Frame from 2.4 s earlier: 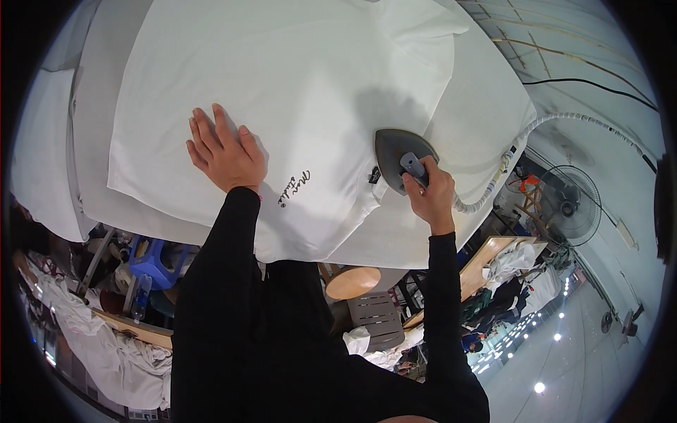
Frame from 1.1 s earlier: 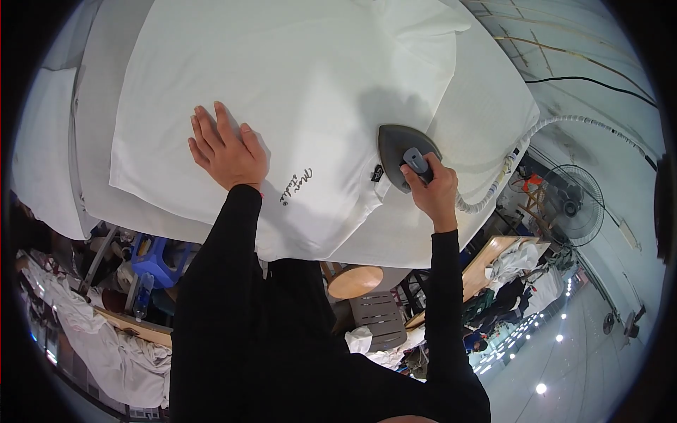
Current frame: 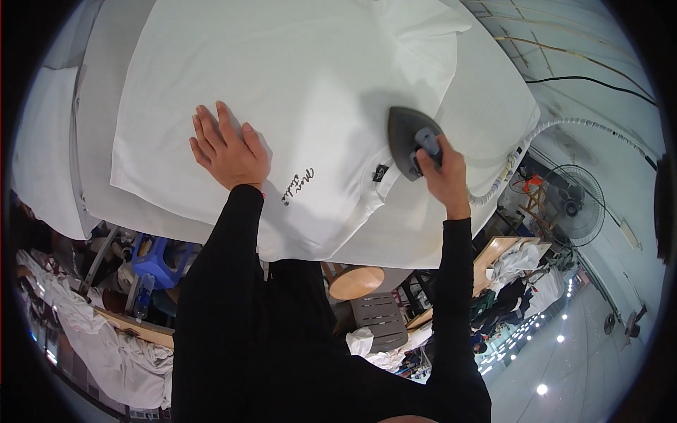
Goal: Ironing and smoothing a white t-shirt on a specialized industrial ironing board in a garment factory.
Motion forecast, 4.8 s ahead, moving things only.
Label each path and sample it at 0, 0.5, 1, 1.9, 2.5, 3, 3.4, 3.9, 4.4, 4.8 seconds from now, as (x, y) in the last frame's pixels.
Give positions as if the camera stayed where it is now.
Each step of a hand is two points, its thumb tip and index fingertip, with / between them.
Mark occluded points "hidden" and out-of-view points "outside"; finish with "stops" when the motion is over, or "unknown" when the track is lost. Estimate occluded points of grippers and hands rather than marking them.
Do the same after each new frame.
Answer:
grey steam iron: (416, 142) (403, 153) (417, 137) (405, 145) (400, 147) (411, 137) (411, 140) (398, 149) (404, 145) (407, 142)
right hand: (418, 151)/(430, 149) (396, 166)/(414, 166) (415, 134)/(430, 146) (403, 150)/(422, 156) (391, 159)/(414, 161) (404, 141)/(425, 150) (398, 151)/(419, 155) (390, 163)/(412, 164) (394, 159)/(414, 161) (397, 151)/(419, 156)

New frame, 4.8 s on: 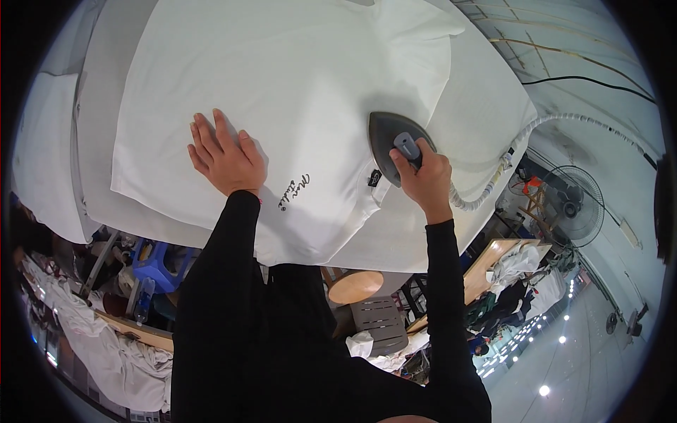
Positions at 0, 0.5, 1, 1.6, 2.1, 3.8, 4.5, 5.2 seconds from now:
grey steam iron: (400, 146) (387, 156) (398, 151) (400, 151) (390, 160) (461, 147) stops
white t-shirt with small script logo: (285, 122) (285, 122) (285, 122) (285, 122) (285, 122) (305, 101) (306, 101) (310, 105)
right hand: (390, 155)/(412, 160) (377, 178)/(399, 173) (387, 164)/(408, 166) (389, 163)/(411, 166) (384, 174)/(405, 174) (384, 163)/(384, 160) (393, 150)/(385, 166) (400, 203)/(399, 201)

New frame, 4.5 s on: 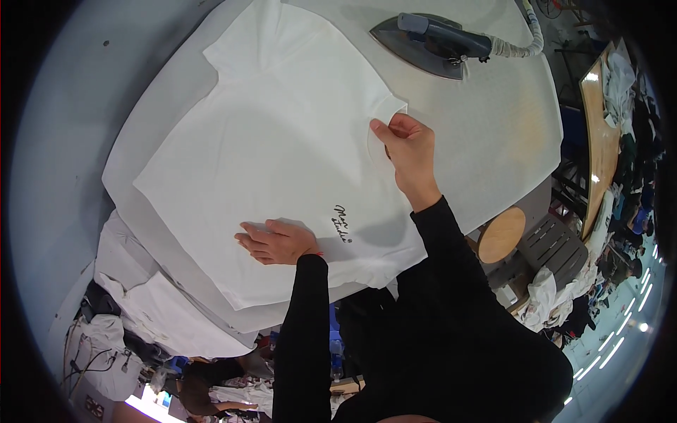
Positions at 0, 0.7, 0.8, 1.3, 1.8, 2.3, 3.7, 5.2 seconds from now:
grey steam iron: (428, 43) (428, 43) (428, 43) (425, 39) (374, 96) (372, 119) (381, 97) (351, 104)
right hand: (378, 119)/(388, 137) (441, 150)/(440, 148) (437, 166)/(439, 165) (419, 42)/(430, 11) (354, 91)/(366, 64) (356, 137)/(360, 108) (346, 103)/(374, 87) (326, 110)/(350, 83)

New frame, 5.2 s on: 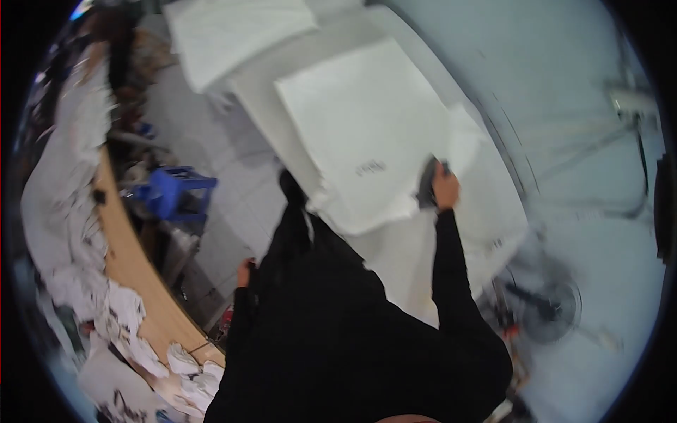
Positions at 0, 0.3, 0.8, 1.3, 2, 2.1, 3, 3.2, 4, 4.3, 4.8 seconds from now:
grey steam iron: (432, 182) (441, 193) stops
left hand: (255, 256)/(258, 253) (254, 265)/(256, 262) (254, 262)/(256, 259) (255, 260)/(256, 255) (257, 272)/(257, 265) (259, 271)/(259, 265) (263, 271)/(258, 269) (265, 270)/(263, 270) (270, 269)/(268, 269) stops
right hand: (440, 166)/(446, 180) (448, 174)/(452, 189) (449, 177)/(454, 192) (450, 177)/(456, 191) (448, 178)/(456, 191) (453, 178)/(460, 192) (452, 176)/(458, 189) stops

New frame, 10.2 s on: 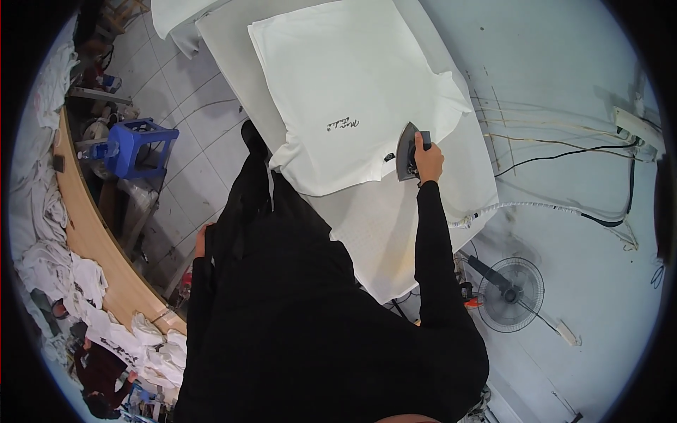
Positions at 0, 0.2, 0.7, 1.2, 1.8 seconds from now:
left hand: (210, 227)/(214, 221) (211, 226)/(215, 220) (211, 222)/(214, 219) (223, 223)/(228, 227) (228, 221)/(232, 223)
right hand: (416, 133)/(421, 149) (417, 133)/(422, 150) (414, 136)/(416, 142) (422, 124)/(418, 137) (414, 117)/(409, 130)

